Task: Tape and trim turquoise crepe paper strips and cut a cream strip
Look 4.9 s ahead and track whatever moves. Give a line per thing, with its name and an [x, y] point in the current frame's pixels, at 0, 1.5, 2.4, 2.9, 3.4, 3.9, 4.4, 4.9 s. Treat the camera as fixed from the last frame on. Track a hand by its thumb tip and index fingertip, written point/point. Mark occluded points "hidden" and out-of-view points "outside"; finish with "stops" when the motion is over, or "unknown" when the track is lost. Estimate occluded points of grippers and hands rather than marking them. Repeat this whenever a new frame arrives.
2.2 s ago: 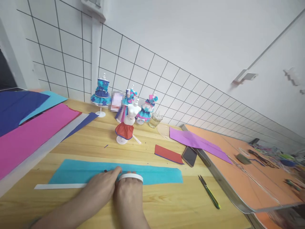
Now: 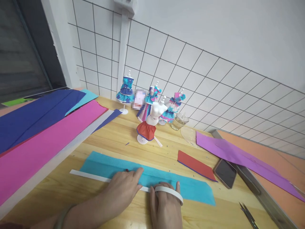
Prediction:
turquoise crepe paper strip: [148, 177] [147, 180] [147, 180] [147, 180] [147, 180] [147, 180] [147, 180] [137, 172]
white tape roll: [169, 194] [173, 196] [174, 199] [172, 198] [171, 197] [173, 201] stops
left hand: [137, 184]/[140, 177] [128, 189]/[135, 175] [74, 169]/[64, 178] [65, 169]/[71, 165] [63, 177]/[76, 176] [128, 198]/[130, 192] [135, 197]/[135, 193] [152, 191]/[163, 179]
right hand: [153, 189]/[151, 191] [159, 189]/[156, 190] [157, 189]/[156, 190] [156, 190]/[153, 192] [155, 190]/[152, 194] [157, 192]/[154, 193] [160, 193]/[158, 195] [159, 196]/[160, 188]

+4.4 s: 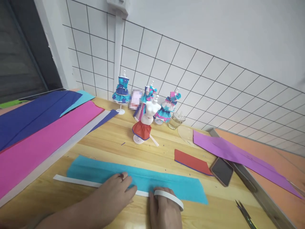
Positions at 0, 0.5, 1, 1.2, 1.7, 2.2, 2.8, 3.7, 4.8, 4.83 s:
turquoise crepe paper strip: [141, 179] [131, 171] [129, 171] [128, 171] [128, 172] [129, 172] [129, 172] stops
white tape roll: [169, 198] [169, 200] [169, 200] [170, 199] [178, 199] [177, 192] [179, 197] [179, 196] [184, 196] [185, 196]
left hand: [130, 196]/[130, 193] [146, 190]/[158, 178] [144, 189]/[159, 182] [148, 190]/[152, 186] [150, 194]/[147, 194] [151, 197]/[152, 197] [150, 197]/[149, 196] [146, 193]/[156, 197] [161, 201]/[165, 195] [161, 200]/[166, 195]
right hand: [154, 192]/[152, 195] [153, 195]/[154, 187] [156, 203]/[162, 184] [158, 196]/[163, 180] [155, 199]/[170, 181] [164, 198]/[163, 189] [165, 198]/[164, 193] [167, 196]/[166, 199] [173, 198]/[170, 193] [174, 198]/[170, 193]

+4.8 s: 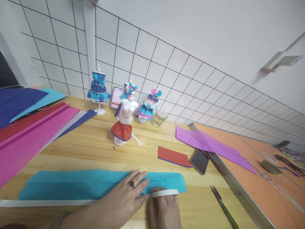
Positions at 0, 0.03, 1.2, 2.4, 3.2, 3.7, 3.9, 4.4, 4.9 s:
turquoise crepe paper strip: [105, 183] [105, 182] [108, 182] [109, 184] [112, 185] [113, 187] stops
white tape roll: [165, 193] [166, 193] [168, 194] [172, 188] [163, 177] [167, 178] [168, 180] [170, 184] [178, 194]
left hand: [142, 204]/[146, 197] [142, 203]/[147, 197] [150, 202]/[152, 195] [157, 201]/[163, 188] [162, 191]/[158, 185] [166, 192]/[161, 186] [166, 194]/[162, 189] [162, 201]/[164, 197] [148, 185]/[157, 183]
right hand: [155, 198]/[152, 193] [155, 198]/[152, 193] [156, 200]/[157, 183] [173, 196]/[166, 175] [191, 199]/[181, 191] [193, 202]/[182, 193] [193, 204]/[184, 195] [161, 201]/[163, 188] [166, 198]/[162, 194]

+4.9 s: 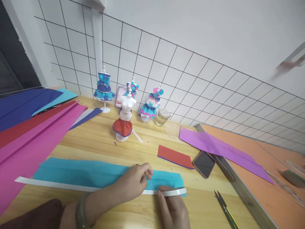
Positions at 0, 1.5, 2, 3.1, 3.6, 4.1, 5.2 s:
white tape roll: [173, 192] [176, 187] [180, 192] [192, 189] [197, 190] [199, 189] [199, 187]
left hand: [143, 180]/[152, 179] [151, 195]/[158, 194] [153, 196]/[161, 193] [161, 198]/[164, 193] [168, 198]/[170, 195] [174, 198]/[180, 193] [156, 194]/[168, 196]
right hand: [160, 195]/[157, 191] [166, 195]/[164, 191] [166, 196]/[163, 194] [180, 193]/[179, 194] [185, 194]/[185, 195] [187, 194]/[187, 197] [188, 192]/[188, 193]

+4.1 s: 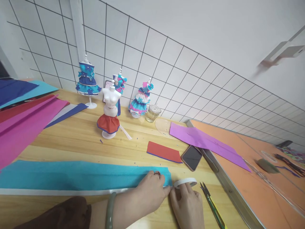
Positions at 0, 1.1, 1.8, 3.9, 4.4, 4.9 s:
turquoise crepe paper strip: [86, 177] [84, 177] [106, 181] [82, 181] [63, 186] [48, 187]
white tape roll: [185, 183] [186, 181] [172, 177] [172, 177] hidden hidden
left hand: [162, 194]/[168, 188] [142, 192]/[155, 192] [55, 174]/[51, 166] outside/[16, 149] outside/[2, 156] outside
right hand: [175, 189]/[174, 192] [175, 187]/[175, 188] [139, 210]/[142, 197] [57, 200]/[56, 186] outside outside

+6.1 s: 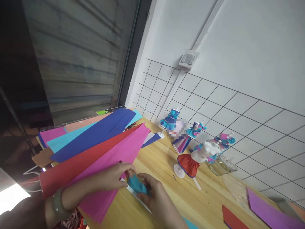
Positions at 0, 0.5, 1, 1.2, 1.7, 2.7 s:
turquoise crepe paper strip: [138, 186] [138, 198] [164, 211] [164, 211] [133, 182] [140, 176]
left hand: [124, 185]/[136, 174] [123, 184]/[125, 187] [125, 183]/[125, 181] [125, 182]/[126, 182] [122, 182]/[127, 180] [123, 186]/[133, 173]
right hand: [141, 199]/[136, 178] [140, 214]/[138, 185] [133, 189]/[129, 181] [133, 189]/[129, 183] [132, 187]/[129, 187] [135, 183]/[135, 185]

